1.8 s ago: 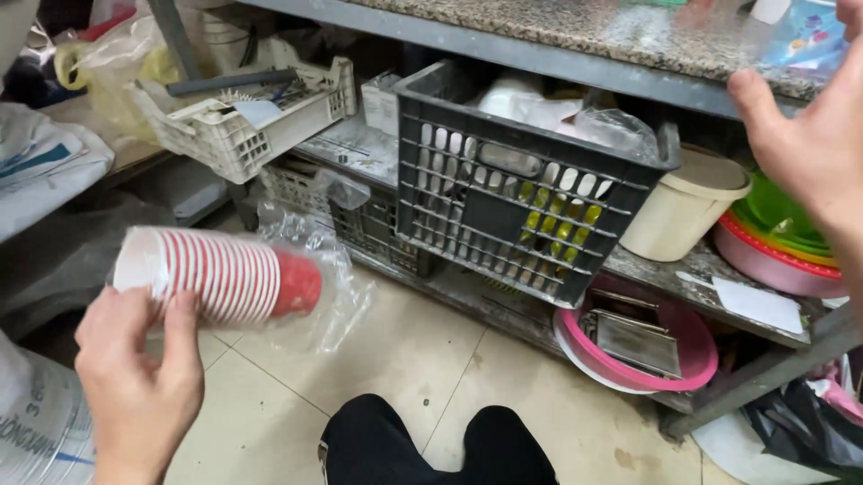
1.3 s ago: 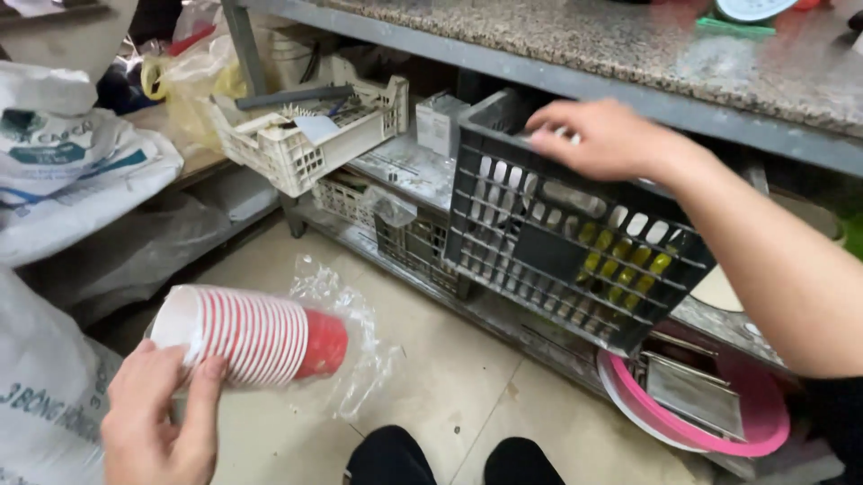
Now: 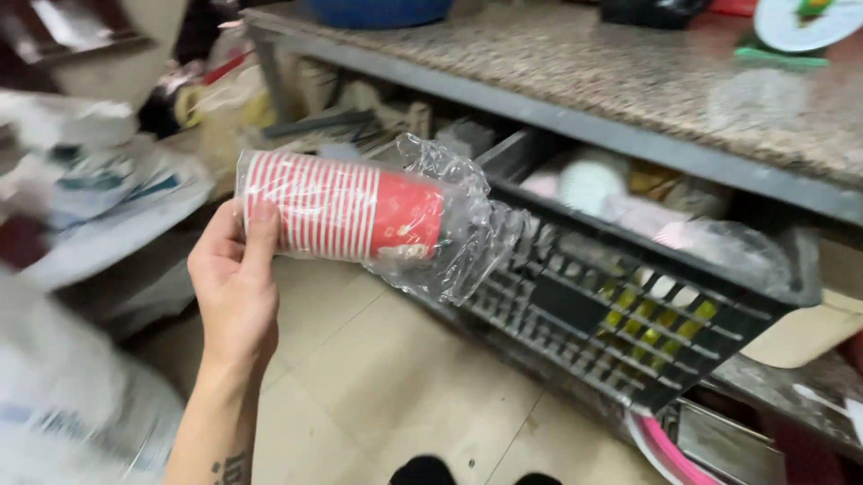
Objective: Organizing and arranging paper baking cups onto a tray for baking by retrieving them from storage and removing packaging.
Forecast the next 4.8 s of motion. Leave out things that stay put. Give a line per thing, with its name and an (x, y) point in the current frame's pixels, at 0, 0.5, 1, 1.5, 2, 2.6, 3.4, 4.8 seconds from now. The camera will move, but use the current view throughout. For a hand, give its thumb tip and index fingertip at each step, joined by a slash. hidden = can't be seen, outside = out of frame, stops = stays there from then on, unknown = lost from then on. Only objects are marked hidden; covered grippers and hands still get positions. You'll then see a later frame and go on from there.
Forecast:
red paper cup stack in plastic sleeve: (344, 210) (22, 445) hidden outside outside outside outside outside
tall blue-green paper cup stack in plastic sleeve: hidden (461, 202) (114, 461) outside outside outside stops
left hand: (272, 197)/(289, 207) outside unknown

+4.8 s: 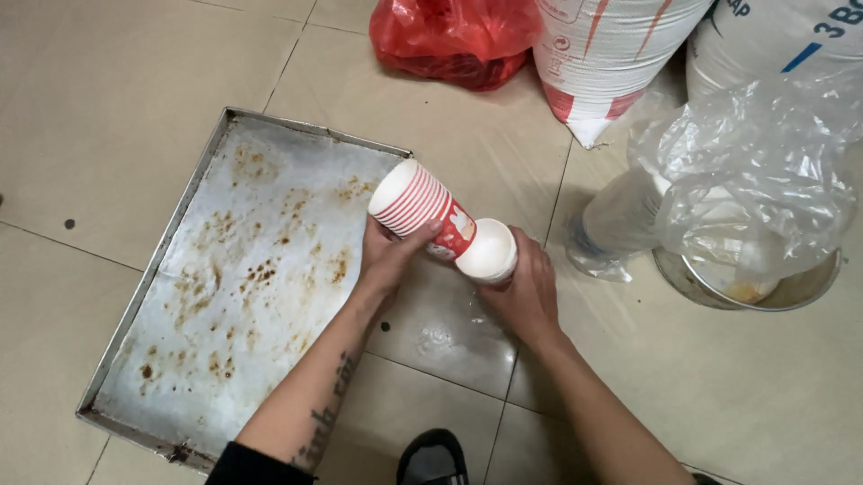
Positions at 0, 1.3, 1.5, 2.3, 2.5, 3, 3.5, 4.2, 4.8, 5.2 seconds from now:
red paper cup stack in plastic sleeve: (487, 253) (497, 236) stops
short stack of red paper cups: (422, 210) (322, 223) (325, 210) (325, 185) (322, 193) (339, 211) (338, 210) (353, 211) (357, 229) (384, 244)
red paper cup: hidden hidden (212, 138) (203, 110) stops
red paper cup: hidden hidden hidden hidden (316, 177) (261, 122) (249, 117) (251, 124) stops
left hand: (445, 228)/(402, 201) (301, 233)/(309, 228) (233, 164)/(241, 168) (300, 174)/(319, 178) (283, 186)/(297, 182) (267, 145)/(271, 141) (269, 138)/(254, 106) (309, 151)/(316, 150) (350, 231)/(361, 218) (344, 180)/(351, 172)
right hand: (474, 277)/(506, 226) (327, 262)/(315, 186) (319, 244)/(323, 170) (315, 222)/(332, 153) (313, 227)/(326, 161) (318, 242)/(354, 183) (318, 245)/(352, 182) (328, 237)/(372, 182) (334, 260)/(365, 195) (356, 268)/(403, 214)

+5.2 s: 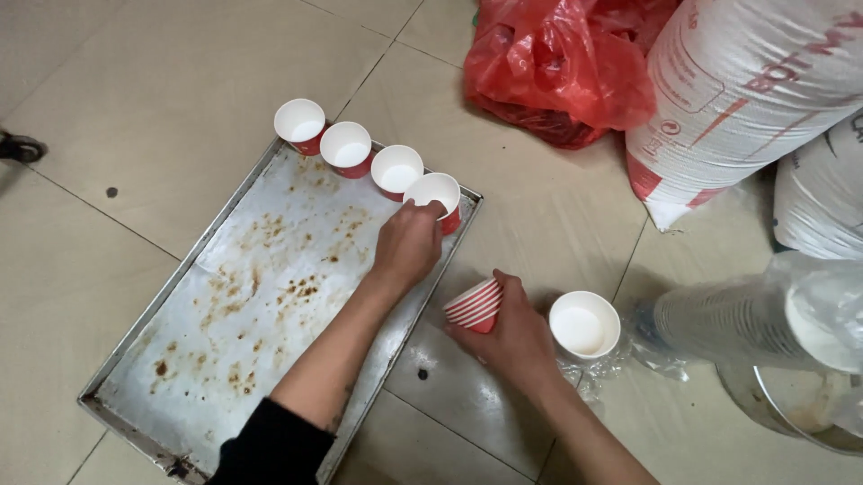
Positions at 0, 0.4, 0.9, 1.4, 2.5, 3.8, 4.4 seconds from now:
short stack of red paper cups: (475, 307) (474, 314) (407, 277) (408, 257) (385, 270) (398, 299) (393, 317)
red paper cup: (434, 201) (454, 199) stops
red paper cup: hidden hidden (381, 253) (268, 163) stops
red paper cup: hidden hidden hidden hidden hidden (214, 285) (200, 269)
left hand: (436, 226)/(444, 218) (459, 231)/(464, 200) (364, 277)/(371, 259) (275, 187)/(281, 183) (248, 239)/(251, 227) (228, 311)/(229, 296) (223, 286)/(207, 269)
right hand: (446, 330)/(496, 277) (452, 342)/(500, 278) (391, 309)/(414, 241) (381, 283)/(419, 223) (365, 299)/(394, 233) (379, 328)/(403, 255) (374, 353)/(397, 268)

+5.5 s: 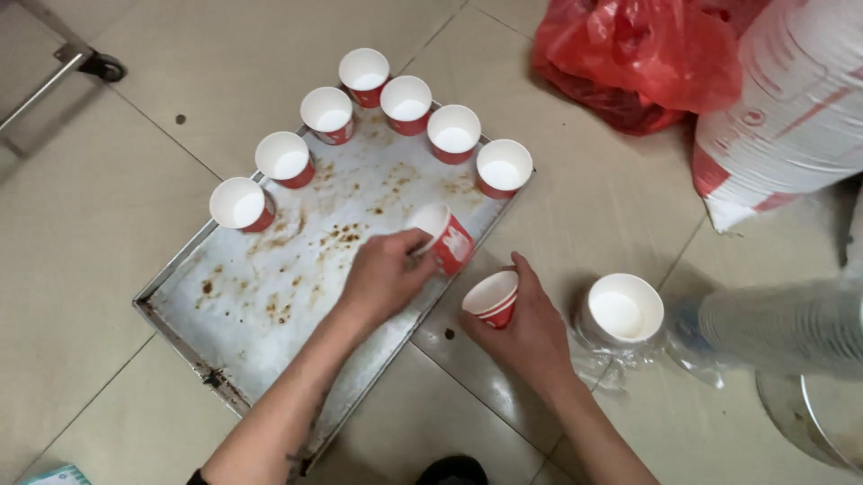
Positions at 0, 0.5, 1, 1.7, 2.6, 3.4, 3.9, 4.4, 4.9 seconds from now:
red paper cup stack in plastic sleeve: (622, 311) (622, 311) (622, 311) (622, 311) (626, 312) (579, 321) (561, 333) (587, 333) (587, 329)
tall blue-green paper cup stack in plastic sleeve: (779, 327) (779, 327) (779, 327) (779, 327) (779, 327) (779, 327) (779, 327) (779, 327) (769, 299)
short stack of red paper cups: (494, 300) (494, 279) (455, 258) hidden hidden hidden hidden hidden hidden
red paper cup: (441, 238) (363, 133) (370, 146) stops
red paper cup: hidden hidden hidden (486, 291) (468, 204) (473, 216) stops
left hand: (429, 261)/(429, 251) (369, 160)/(372, 158) (435, 209)/(436, 201) (411, 194)/(418, 192) (470, 235)/(476, 233) (595, 338)/(592, 320) (552, 345)/(555, 349) (599, 375)/(591, 364) outside
right hand: (466, 320)/(518, 259) (465, 297)/(519, 238) (422, 282)/(476, 212) (454, 308)/(515, 247) (577, 332)/(687, 294) (559, 359)/(609, 307) (547, 367)/(595, 316) (571, 374)/(643, 329) (802, 342)/outside

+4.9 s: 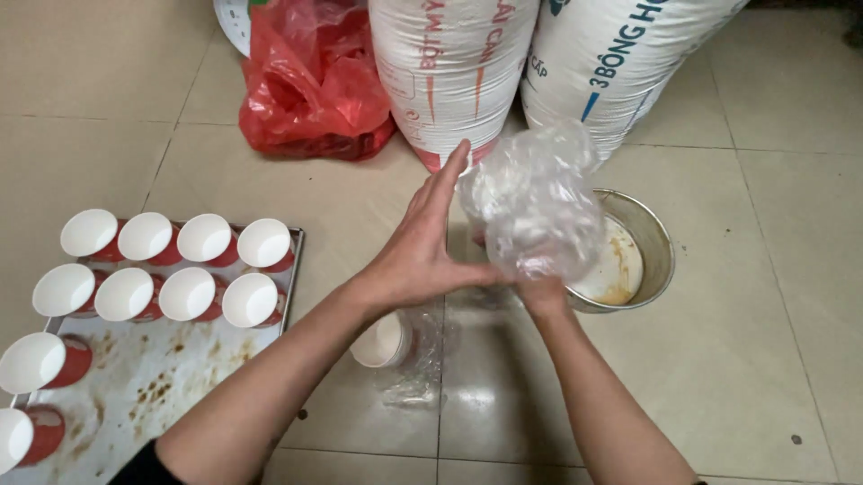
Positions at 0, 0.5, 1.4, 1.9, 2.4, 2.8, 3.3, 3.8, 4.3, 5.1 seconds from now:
tall blue-green paper cup stack in plastic sleeve: (519, 222) (496, 240) (523, 230) (514, 249) (515, 240) stops
short stack of teal paper cups: hidden hidden hidden (505, 189) (307, 298) (247, 386) (245, 391) (247, 382) (248, 383) (276, 381)
teal paper cup: hidden hidden hidden hidden hidden hidden (116, 350) (120, 333) (108, 340) (108, 340)
teal paper cup: hidden hidden hidden hidden hidden hidden hidden hidden (223, 373) (174, 339)
left hand: (502, 282)/(460, 145) (522, 288)/(476, 222) (550, 253)/(519, 141) (538, 232)/(485, 119) (327, 327)/(271, 254) (237, 411)/(252, 401) (137, 375)/(141, 363) (146, 359)/(141, 349) (220, 385)/(229, 389) (240, 364)/(221, 343)
right hand: (494, 250)/(567, 208) (525, 273)/(586, 232) (486, 276)/(550, 237) (478, 252)/(543, 205) (324, 374)/(337, 255) (257, 418)/(228, 348) (251, 425)/(238, 352) (254, 417)/(245, 341) (246, 421)/(242, 344) (268, 419)/(281, 337)

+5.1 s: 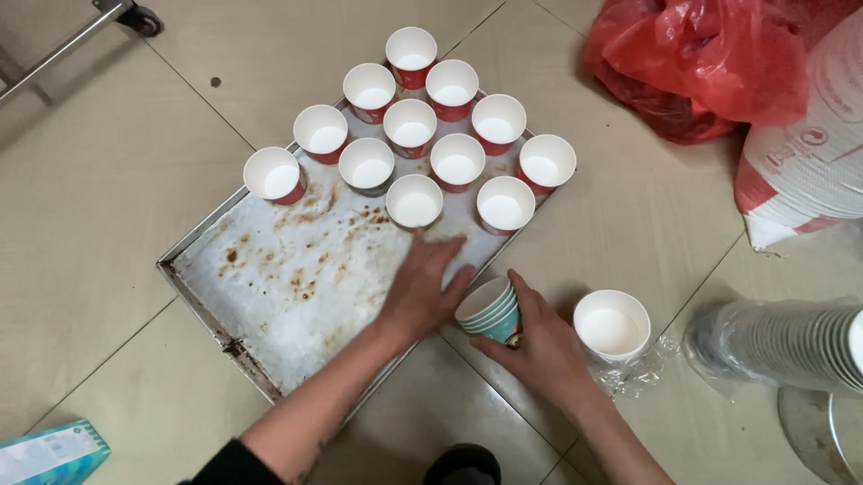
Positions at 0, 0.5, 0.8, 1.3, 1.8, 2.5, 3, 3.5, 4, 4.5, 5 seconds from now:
short stack of teal paper cups: (491, 311) (500, 318) (499, 322) (464, 319) (466, 325) hidden hidden hidden hidden hidden hidden
teal paper cup: hidden hidden hidden (383, 255) (320, 206) stops
teal paper cup: hidden hidden hidden hidden hidden (388, 261) (372, 242) (379, 248) stops
teal paper cup: hidden hidden hidden hidden hidden (461, 329) (469, 335) (410, 289) (429, 292) stops
left hand: (471, 273)/(461, 240) (455, 282)/(461, 278) (463, 280)/(478, 254) (381, 282)/(384, 268) (333, 232)/(334, 230) (395, 292)/(391, 294) (401, 284)/(399, 254) (418, 330)/(424, 311) (444, 334)/(446, 309) (514, 326)/(529, 300) (616, 356)/(623, 339)
right hand: (471, 342)/(512, 274) (480, 345)/(519, 278) (478, 351)/(519, 282) (447, 351)/(477, 280) (451, 359)/(479, 284) (445, 362)/(470, 288) (452, 369)/(479, 292) (495, 327)/(541, 263) (562, 353)/(623, 286) (578, 349)/(651, 284) (607, 358)/(673, 305)

